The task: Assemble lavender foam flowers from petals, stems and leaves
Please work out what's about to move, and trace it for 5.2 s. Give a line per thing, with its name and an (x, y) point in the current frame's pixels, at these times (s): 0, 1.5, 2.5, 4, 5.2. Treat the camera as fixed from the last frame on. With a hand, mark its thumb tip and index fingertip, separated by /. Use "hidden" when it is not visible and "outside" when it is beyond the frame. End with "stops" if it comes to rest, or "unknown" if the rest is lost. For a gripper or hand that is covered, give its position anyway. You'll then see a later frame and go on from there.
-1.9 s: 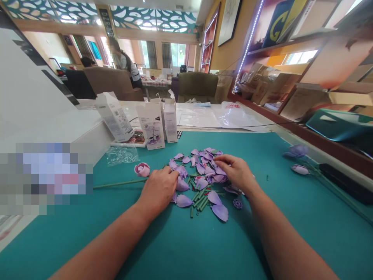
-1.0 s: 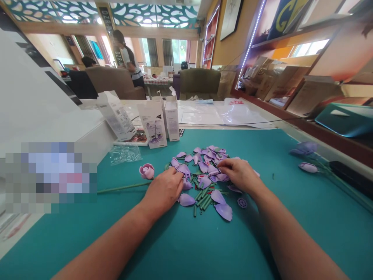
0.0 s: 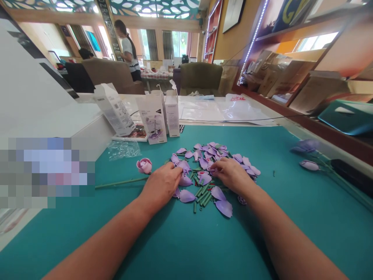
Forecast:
green flower stem with pink bud and lavender blooms: (146, 179) (135, 173) stops
small pale lavender petal: hidden hidden (201, 167) (171, 165) (189, 170)
left hand: (179, 174)/(178, 180) (161, 164)/(165, 162) (174, 164)/(180, 159) (176, 162)/(176, 158) (193, 173)/(193, 170)
right hand: (215, 171)/(211, 171) (196, 157)/(193, 157) (201, 164)/(198, 156) (212, 174)/(210, 175) (192, 171)/(192, 168)

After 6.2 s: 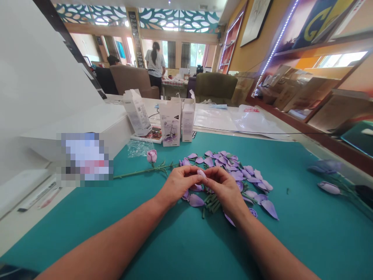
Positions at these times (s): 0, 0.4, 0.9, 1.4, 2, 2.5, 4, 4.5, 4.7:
green flower stem with pink bud and lavender blooms: (153, 170) (153, 170) (153, 170) (153, 170) (153, 170) (153, 170) (149, 170) (156, 176) (160, 176)
small pale lavender petal: (201, 173) (201, 176) (199, 176) (199, 177) (198, 176) hidden (211, 172) (204, 177) (206, 176)
left hand: (206, 177)/(205, 173) (206, 178)/(205, 175) (203, 176)/(201, 174) (203, 177)/(199, 176) (203, 177)/(202, 180) (205, 186)/(197, 189) (176, 164)/(174, 167) (188, 174)/(187, 177) (190, 176)/(190, 180)
right hand: (200, 179)/(204, 176) (200, 180)/(202, 177) (197, 182)/(198, 178) (197, 181)/(199, 183) (199, 182)/(200, 187) (198, 189)/(200, 186) (208, 174)/(208, 177) (204, 179)/(201, 175) (204, 179)/(202, 175)

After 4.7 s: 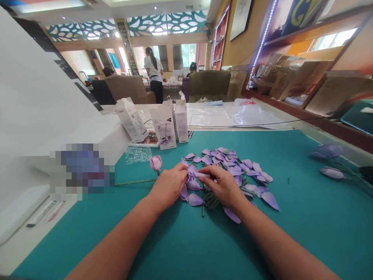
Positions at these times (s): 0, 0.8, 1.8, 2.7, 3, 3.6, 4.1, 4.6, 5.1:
green flower stem with pink bud and lavender blooms: (156, 180) (159, 179) (159, 179) (157, 182) (157, 183) (160, 178) (156, 175) (157, 175) (160, 172)
left hand: (186, 176)/(188, 180) (186, 178)/(187, 184) (186, 178)/(189, 182) (189, 182)/(191, 183) (189, 183)/(191, 184) (188, 177)/(190, 181) (185, 170)/(186, 175) stops
right hand: (200, 178)/(197, 174) (201, 178)/(197, 176) (201, 177)/(199, 175) (200, 181)/(202, 178) (200, 182)/(202, 178) (199, 177)/(199, 176) (205, 173)/(198, 170) (250, 149)/(244, 147) (245, 165)/(240, 164)

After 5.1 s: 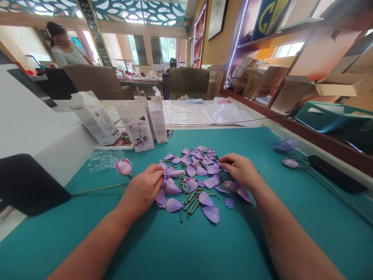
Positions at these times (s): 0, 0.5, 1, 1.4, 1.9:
right hand: (222, 164)/(218, 164) (233, 161)/(228, 159) (222, 165)/(219, 162) (223, 169)/(221, 167) (195, 175)/(197, 178)

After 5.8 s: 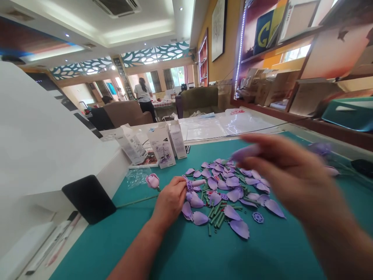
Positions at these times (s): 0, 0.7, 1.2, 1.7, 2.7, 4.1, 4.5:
small lavender petal: (245, 152) (199, 187) (199, 189) (199, 189) (200, 188) (200, 184) (201, 185)
left hand: (185, 186)/(191, 188) (186, 185)/(191, 188) (186, 185)/(191, 188) (186, 187)/(192, 178) (189, 191)/(197, 185) (190, 188)/(194, 179) (188, 188)/(193, 180)
right hand: (241, 159)/(234, 145) (203, 189)/(205, 193) (204, 190)/(208, 197) (204, 190)/(208, 196) (205, 190)/(206, 195) (268, 184)/(265, 181) (266, 183)/(267, 182)

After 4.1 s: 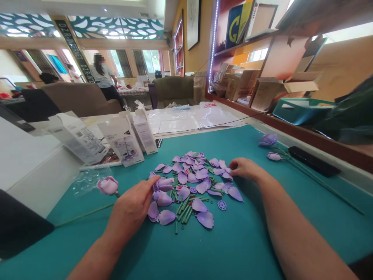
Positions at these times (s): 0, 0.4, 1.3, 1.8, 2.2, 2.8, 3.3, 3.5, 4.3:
small lavender petal: (166, 184) (167, 184) (166, 184) (166, 184) (168, 186) (169, 189) (170, 191) stops
small lavender petal: hidden hidden hidden hidden (204, 160) (169, 176) (167, 178) (167, 182) (167, 186)
left hand: (153, 190)/(159, 178) (151, 190)/(159, 179) (153, 190)/(160, 178) (153, 190)/(160, 179) (155, 194)/(161, 179) (160, 195)/(162, 184) (160, 196)/(163, 186) stops
right hand: (232, 173)/(230, 171) (231, 173)/(231, 172) (228, 167)/(226, 168) (231, 186)/(226, 187) (204, 164)/(200, 161) (169, 173)/(165, 176) (173, 174)/(171, 178) (174, 175)/(172, 181) (178, 178)/(174, 186)

